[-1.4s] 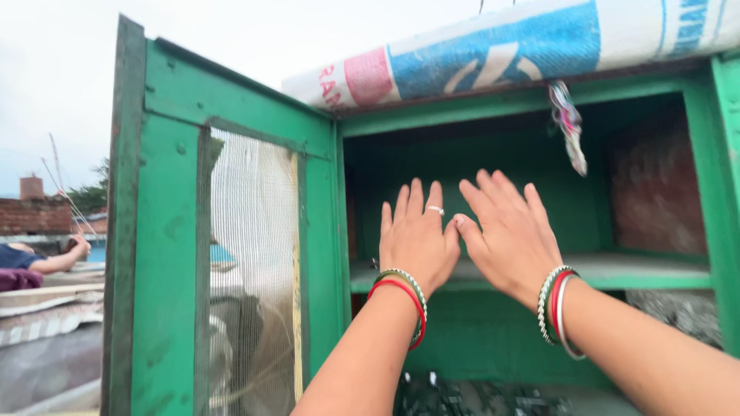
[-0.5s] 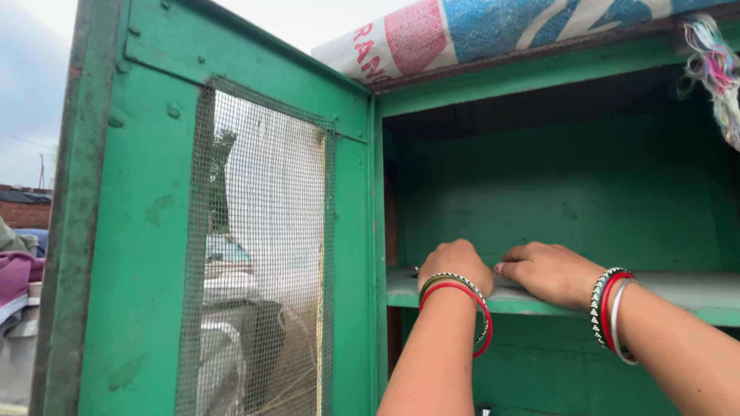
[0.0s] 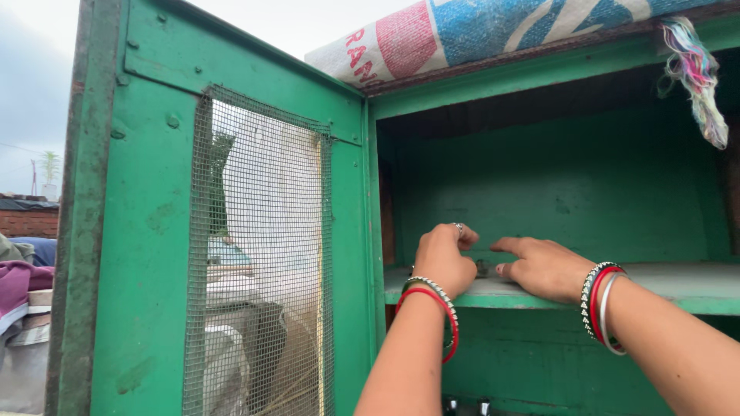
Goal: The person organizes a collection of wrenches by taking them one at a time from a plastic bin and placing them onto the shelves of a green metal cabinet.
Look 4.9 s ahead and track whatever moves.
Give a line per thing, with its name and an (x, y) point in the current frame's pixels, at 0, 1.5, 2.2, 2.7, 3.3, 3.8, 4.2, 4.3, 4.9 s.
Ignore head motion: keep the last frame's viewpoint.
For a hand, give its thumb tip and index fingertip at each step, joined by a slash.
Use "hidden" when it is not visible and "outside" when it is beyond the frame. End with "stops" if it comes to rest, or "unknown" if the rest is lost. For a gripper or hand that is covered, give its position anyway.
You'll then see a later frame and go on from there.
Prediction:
small steel wrench: hidden (507, 256) (519, 258) (532, 240) (520, 244) (528, 254) (642, 379) outside outside
small dull open-end wrench: hidden hidden hidden hidden (478, 276) (484, 275) (555, 345) (579, 393) outside
left hand: (463, 263)/(474, 236) (528, 297)/(488, 296) (523, 333)/(515, 292) (501, 309)/(513, 272) (478, 283)/(495, 257) (469, 268)/(489, 251) (524, 343)/(531, 320) (542, 391)/(550, 368) outside
right hand: (499, 268)/(496, 245) (526, 256)/(518, 251) (532, 256)/(525, 253) (534, 240)/(532, 236) (532, 250)/(530, 239) (541, 257)/(535, 241) (638, 386)/(646, 381) outside outside

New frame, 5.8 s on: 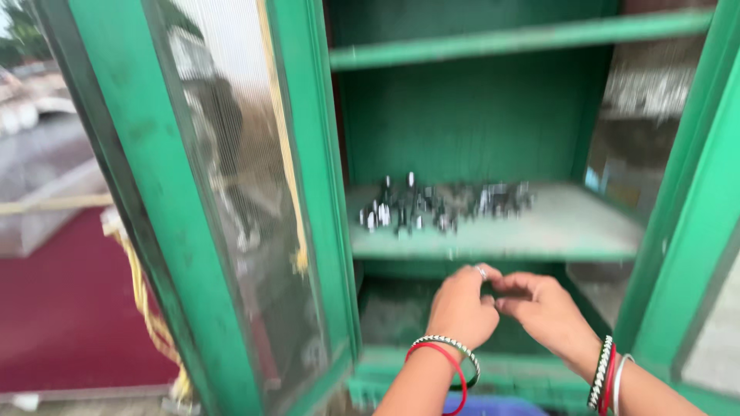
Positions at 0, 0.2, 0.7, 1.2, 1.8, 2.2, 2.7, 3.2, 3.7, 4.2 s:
left hand: (485, 301)/(496, 282) (464, 152)/(480, 125) (428, 9)/(391, 43) (471, 47)/(444, 62) (508, 6)/(499, 26) (506, 105)/(513, 60) (483, 219)/(473, 205) (466, 213)/(461, 211) (434, 208)/(434, 193) (435, 211)/(429, 187)
right hand: (496, 303)/(488, 287) (487, 169)/(491, 134) (444, 8)/outside (467, 33)/(472, 48) outside/(523, 13) (518, 113)/(524, 57) (490, 223)/(486, 201) (485, 222)/(481, 204) (479, 227)/(484, 193) (484, 224)/(494, 214)

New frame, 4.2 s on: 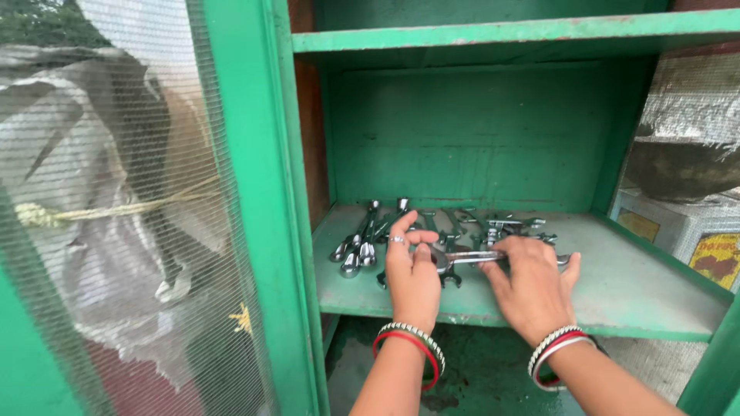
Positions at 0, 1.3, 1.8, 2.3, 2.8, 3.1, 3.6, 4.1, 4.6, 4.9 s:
large chrome open-end wrench: (495, 257) outside outside stops
short chrome wrench: hidden hidden hidden hidden hidden hidden hidden hidden (532, 240) (549, 246)
left hand: (422, 250)/(416, 217) outside outside (485, 299)/(502, 239) (498, 272)/(481, 261) (500, 263)/(485, 256) (499, 273)/(497, 257) (499, 270)/(489, 261) (495, 270)/(489, 255) (499, 272)/(493, 223)
right hand: (486, 268)/(499, 254) outside outside (567, 328)/(571, 276) (512, 277)/(514, 254) (508, 262)/(514, 240) (509, 272)/(508, 256) (519, 263)/(519, 250) (539, 241)/(540, 238) (570, 239)/(565, 239)

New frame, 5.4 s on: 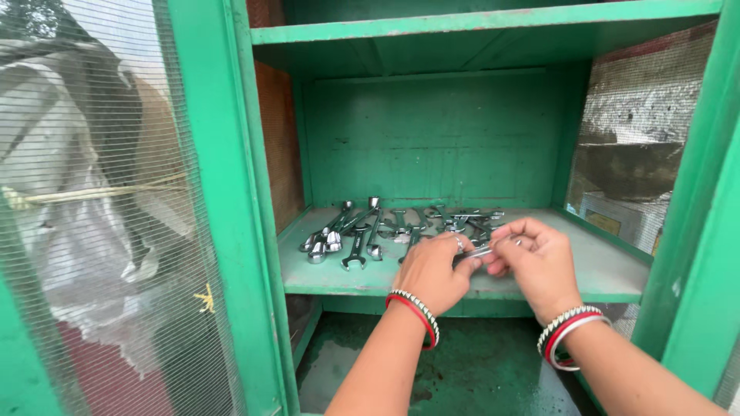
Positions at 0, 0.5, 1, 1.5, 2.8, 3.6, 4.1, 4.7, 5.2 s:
short chrome wrench: (487, 248) outside outside outside hidden hidden hidden hidden hidden
slim chrome open-end wrench: hidden hidden hidden hidden hidden hidden hidden (494, 235) (513, 200)
left hand: (474, 263)/(469, 254) outside outside outside (481, 251)/(459, 250) (470, 252)/(464, 237) (471, 251)/(475, 238) (475, 255)/(480, 243) (469, 249)/(467, 240)
right hand: (498, 240)/(495, 236) outside/(470, 413) outside outside (497, 245)/(496, 228) (481, 251)/(493, 230) (480, 251)/(481, 230) (501, 243)/(512, 228) (515, 224)/(527, 232)

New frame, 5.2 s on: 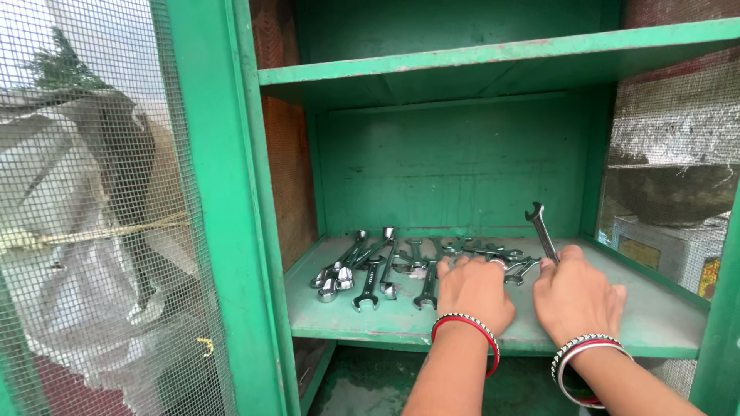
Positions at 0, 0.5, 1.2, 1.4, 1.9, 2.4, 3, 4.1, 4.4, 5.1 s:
slim chrome open-end wrench: (546, 240) (534, 240) outside outside outside outside stops
left hand: (497, 291)/(495, 280) (490, 264)/(489, 259) (416, 377)/(423, 378) outside outside outside (514, 280)/(493, 237) (492, 283)/(486, 277) (495, 288)/(484, 274) (489, 278)/(481, 279)
right hand: (548, 264)/(562, 271) (543, 256)/(547, 249) outside outside outside outside (528, 295)/(542, 245) (508, 285)/(512, 279) (505, 281)/(512, 248) (505, 282)/(503, 280)

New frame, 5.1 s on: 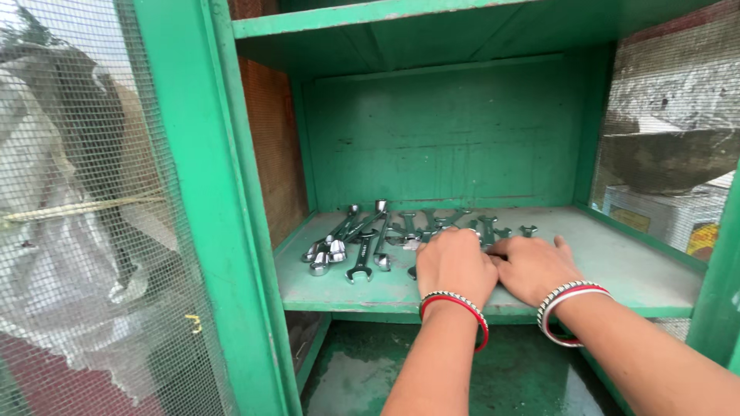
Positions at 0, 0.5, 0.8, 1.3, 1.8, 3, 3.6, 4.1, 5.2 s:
broad chrome open-end wrench: hidden (500, 239) (496, 239) (492, 234) (512, 234) (510, 279) outside outside hidden
long chrome wrench: hidden hidden hidden hidden hidden (486, 303) outside outside hidden
left hand: (476, 254)/(468, 255) (476, 257)/(468, 258) (474, 256)/(467, 258) (472, 256)/(466, 259) (483, 259)/(483, 248) (448, 281)/(438, 284) outside outside (518, 253)/(521, 204)
right hand: (492, 257)/(491, 255) (500, 259)/(516, 246) (494, 258)/(512, 255) (497, 250)/(514, 253) (526, 236)/(528, 230) (539, 298)/(527, 286) outside outside (553, 248)/(555, 200)

